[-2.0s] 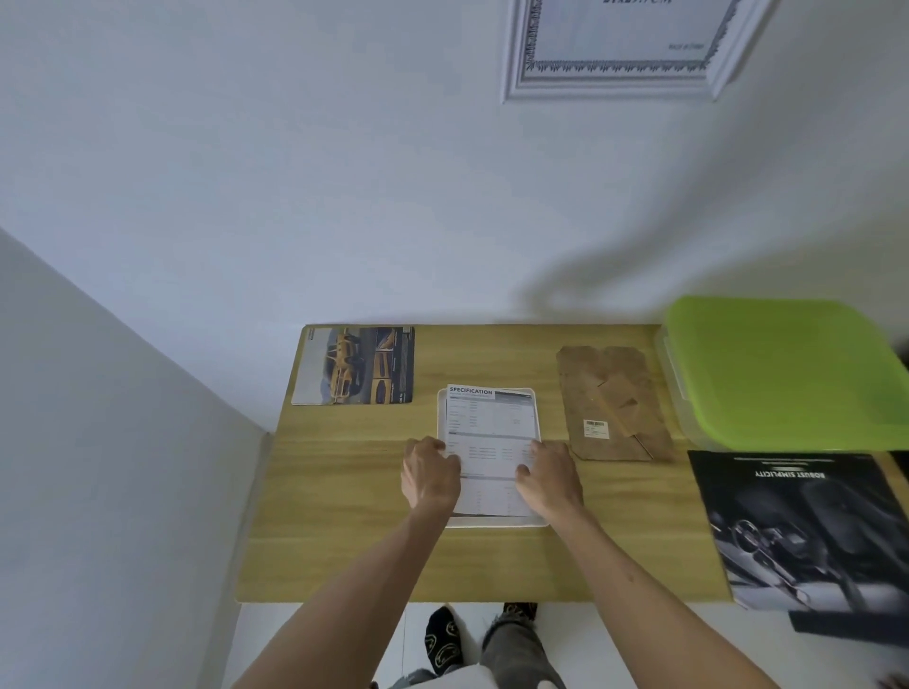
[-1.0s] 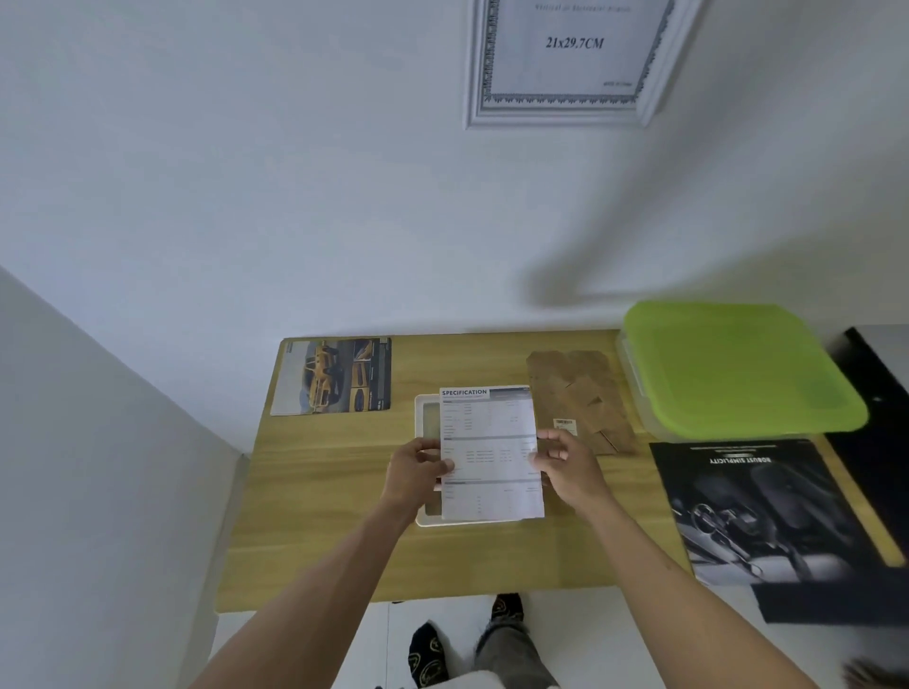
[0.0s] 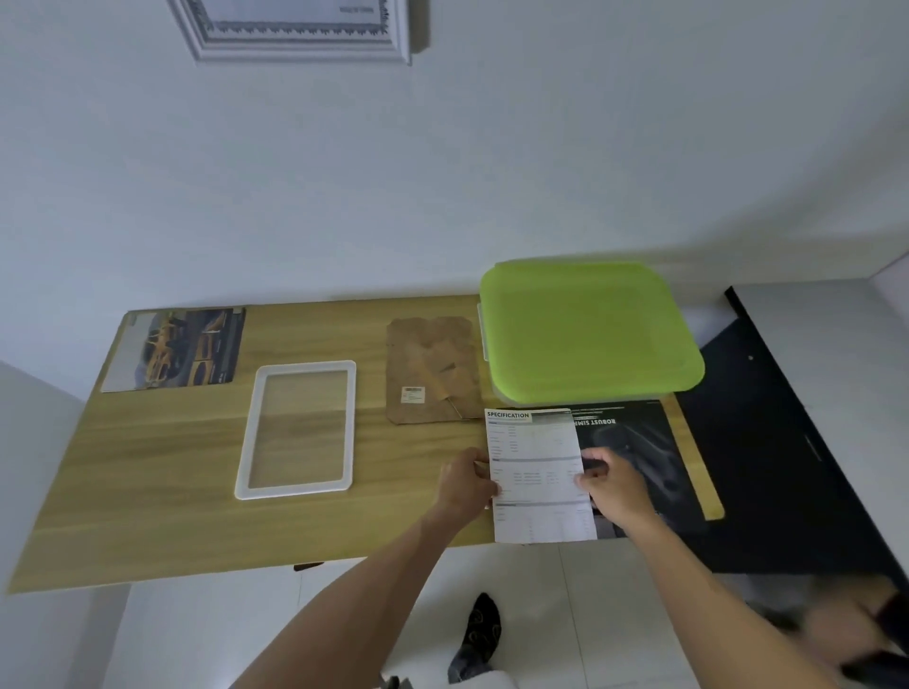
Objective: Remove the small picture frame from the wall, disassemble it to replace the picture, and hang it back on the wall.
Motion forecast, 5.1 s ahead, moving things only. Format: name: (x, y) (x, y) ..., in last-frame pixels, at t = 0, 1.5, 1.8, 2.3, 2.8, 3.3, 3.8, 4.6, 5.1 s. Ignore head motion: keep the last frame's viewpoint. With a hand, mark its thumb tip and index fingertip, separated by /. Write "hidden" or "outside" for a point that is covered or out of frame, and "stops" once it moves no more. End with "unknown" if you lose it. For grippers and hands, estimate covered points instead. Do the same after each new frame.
white specification sheet: (538, 475) (560, 459) stops
yellow pickup truck picture card: (176, 348) (176, 348) (176, 348) (177, 350) (191, 357) (183, 351) (186, 322) (300, 375) (305, 428)
left hand: (489, 496)/(494, 468) (302, 408)/(296, 393) (214, 393)/(208, 379) (163, 377)/(158, 357) (170, 400)/(167, 380) (159, 375)/(169, 375) (111, 310)/(94, 295) (239, 400)/(243, 377) (241, 442)/(253, 410)
right hand: (578, 482)/(578, 459) (354, 391)/(354, 376) (270, 375)/(276, 359) (207, 361)/(215, 340) (194, 383)/(198, 352) (199, 383)/(193, 361) (224, 307)/(194, 289) (333, 383)/(345, 364) (336, 437)/(351, 402)

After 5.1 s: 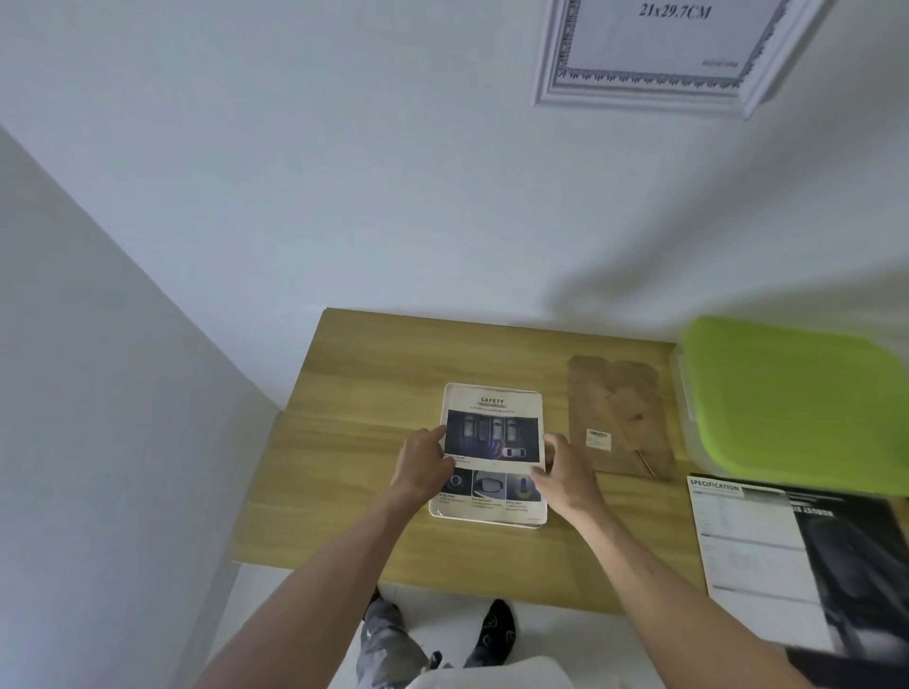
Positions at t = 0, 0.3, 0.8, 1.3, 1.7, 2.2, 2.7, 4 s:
brown frame backing board: (619, 416) (619, 416) (619, 416) (619, 416) (619, 416) (616, 415) (614, 420) (489, 448)
left hand: (443, 458)/(451, 427) (452, 451)/(449, 433) (451, 449)/(446, 419) (448, 450)/(445, 424) (450, 444)/(440, 414) (589, 451)/(579, 417) (587, 429)/(575, 422) (443, 483)/(445, 462)
right hand: (531, 471)/(543, 437) (523, 468)/(542, 434) (517, 468)/(536, 435) (519, 469)/(537, 436) (530, 463)/(546, 432) (637, 448)/(662, 429) (653, 442)/(672, 436) (529, 495)/(540, 461)

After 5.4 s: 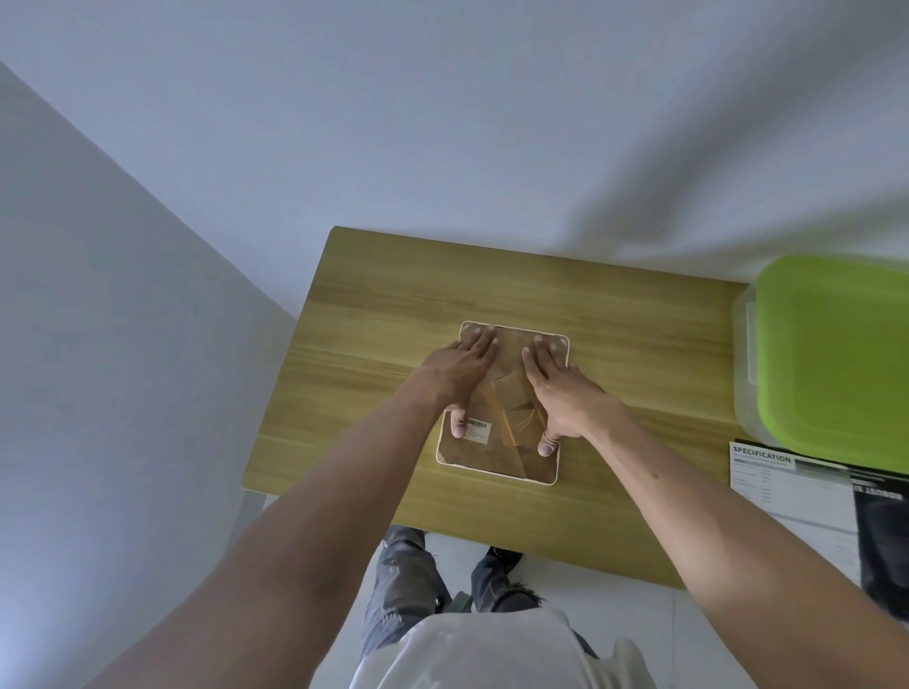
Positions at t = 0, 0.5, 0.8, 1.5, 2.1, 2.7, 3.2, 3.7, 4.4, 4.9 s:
small white picture frame: (506, 402) (506, 402) (504, 402) (526, 414) (503, 398) (650, 313) outside hidden hidden hidden
yellow pickup truck picture card: hidden hidden hidden hidden hidden (647, 291) outside hidden hidden hidden
brown frame backing board: (506, 402) (506, 401) (506, 404) (526, 427) hidden hidden hidden hidden hidden hidden
left hand: (457, 435)/(492, 332) (461, 436)/(492, 330) (461, 442)/(448, 365) (484, 426)/(480, 398) (505, 468)/(491, 429) (497, 317)/(489, 236) unknown
right hand: (540, 454)/(531, 343) (543, 450)/(531, 343) (541, 455)/(546, 361) (568, 423)/(566, 404) (505, 376)/(518, 383) outside unknown

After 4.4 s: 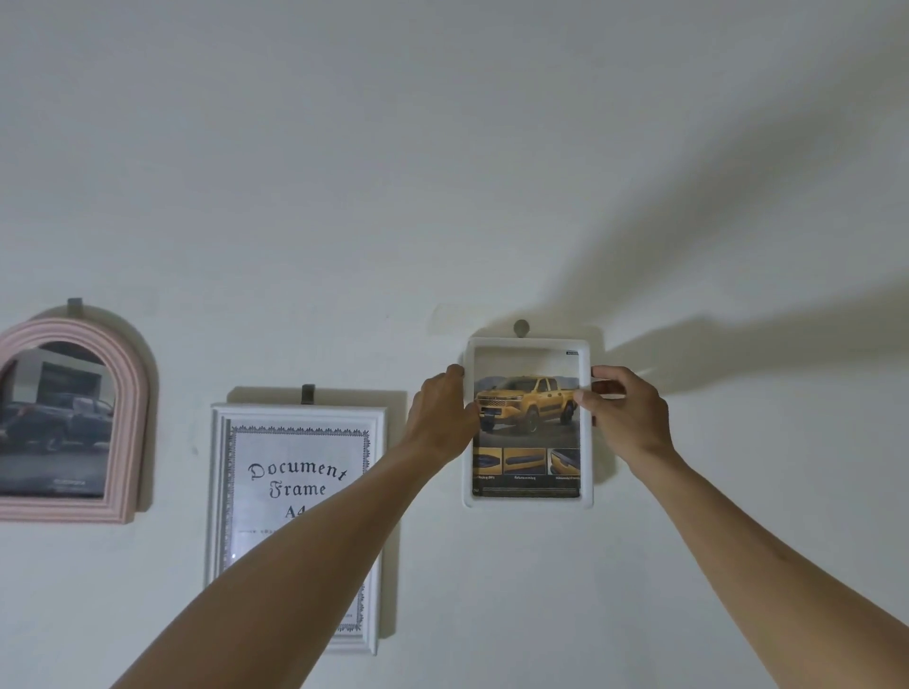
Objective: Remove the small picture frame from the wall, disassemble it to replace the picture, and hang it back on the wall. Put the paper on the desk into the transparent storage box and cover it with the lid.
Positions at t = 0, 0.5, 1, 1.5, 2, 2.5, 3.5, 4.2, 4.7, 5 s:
left hand: (480, 397)/(467, 378) (472, 399)/(460, 373) (471, 398)/(453, 373) (475, 461)/(444, 448) outside outside outside outside outside outside
right hand: (577, 392)/(587, 375) (573, 394)/(582, 378) (576, 400)/(590, 386) (601, 473)/(612, 462) outside outside outside outside outside outside

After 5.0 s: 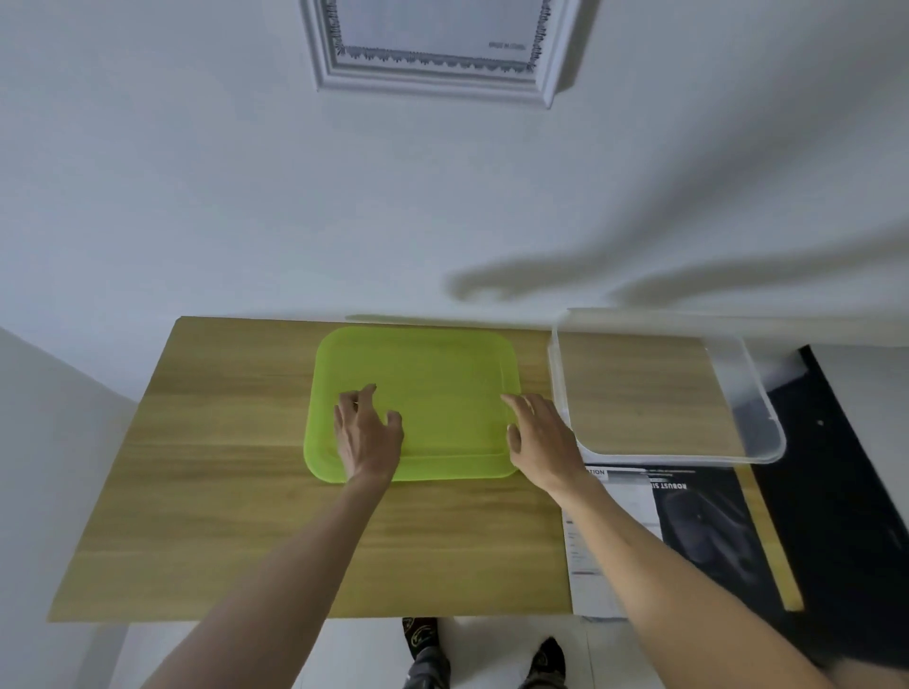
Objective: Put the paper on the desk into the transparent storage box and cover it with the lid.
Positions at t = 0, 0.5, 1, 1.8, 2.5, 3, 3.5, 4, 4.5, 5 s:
white specification sheet: (622, 528) (622, 528) (622, 528) (637, 551) (644, 567) (636, 563) (665, 438) (630, 379) (621, 405) (609, 403)
black car brochure: (685, 536) (685, 536) (685, 536) (687, 549) (693, 563) (690, 555) (710, 435) (664, 382) (647, 405) (638, 405)
left hand: (389, 417)/(373, 391) (561, 493)/(536, 478) (615, 553)/(565, 532) (615, 558)/(595, 544) (623, 603)/(611, 557) (604, 601)/(597, 547) (627, 463)/(612, 419) (602, 392)/(601, 365) (599, 414)/(590, 360) (621, 431)/(606, 392)
right hand: (517, 429)/(506, 397) (676, 503)/(668, 498) (729, 548)/(763, 518) (731, 561)/(764, 517) (778, 578)/(778, 533) (794, 584)/(802, 530) (827, 462)/(846, 413) (737, 386)/(747, 349) (704, 397)/(705, 369) (663, 426)/(657, 381)

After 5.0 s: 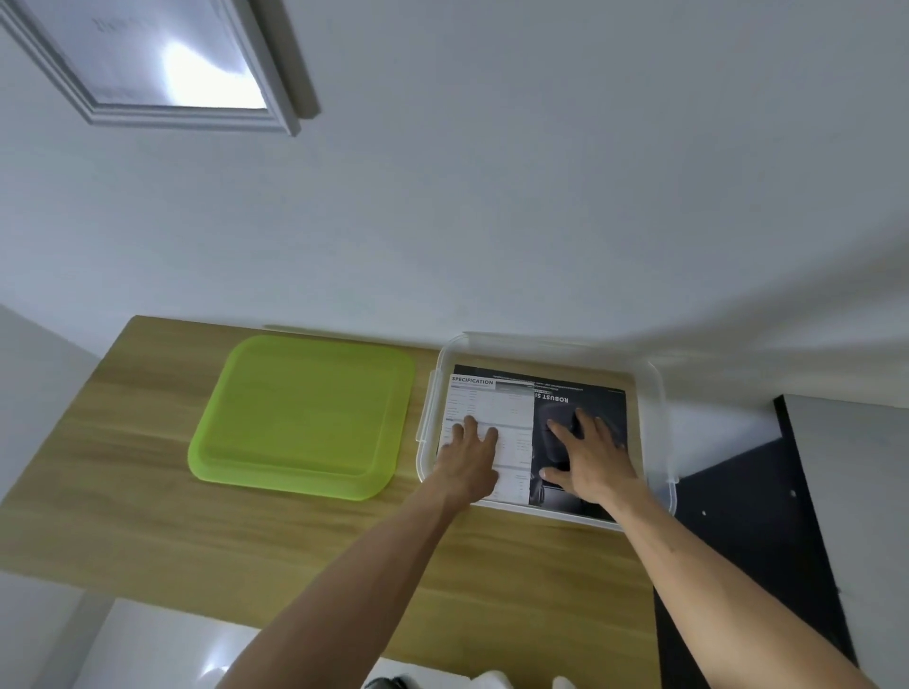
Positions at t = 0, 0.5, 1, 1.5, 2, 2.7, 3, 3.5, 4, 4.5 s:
green plastic lid: (305, 415) (305, 415) (313, 417) (297, 431) (347, 398) (543, 426) (547, 427) (547, 436) stops
black car brochure: (541, 443) (563, 441) stops
left hand: (491, 471)/(489, 426) (353, 394)/(336, 365) (253, 430)/(209, 404) (219, 432)/(181, 428) (258, 394)/(218, 392) (463, 419)/(420, 412) (465, 424)/(427, 420) (468, 433)/(426, 430) (469, 439)/(432, 420) (509, 424)/(476, 373)
right hand: (541, 472)/(553, 419) (416, 399)/(430, 374) (347, 440)/(394, 396) (333, 455)/(388, 426) (407, 424)/(427, 399) (640, 462)/(650, 446) (646, 463)/(656, 449) (643, 466)/(660, 450) (635, 462)/(669, 437) (587, 434)/(625, 397)

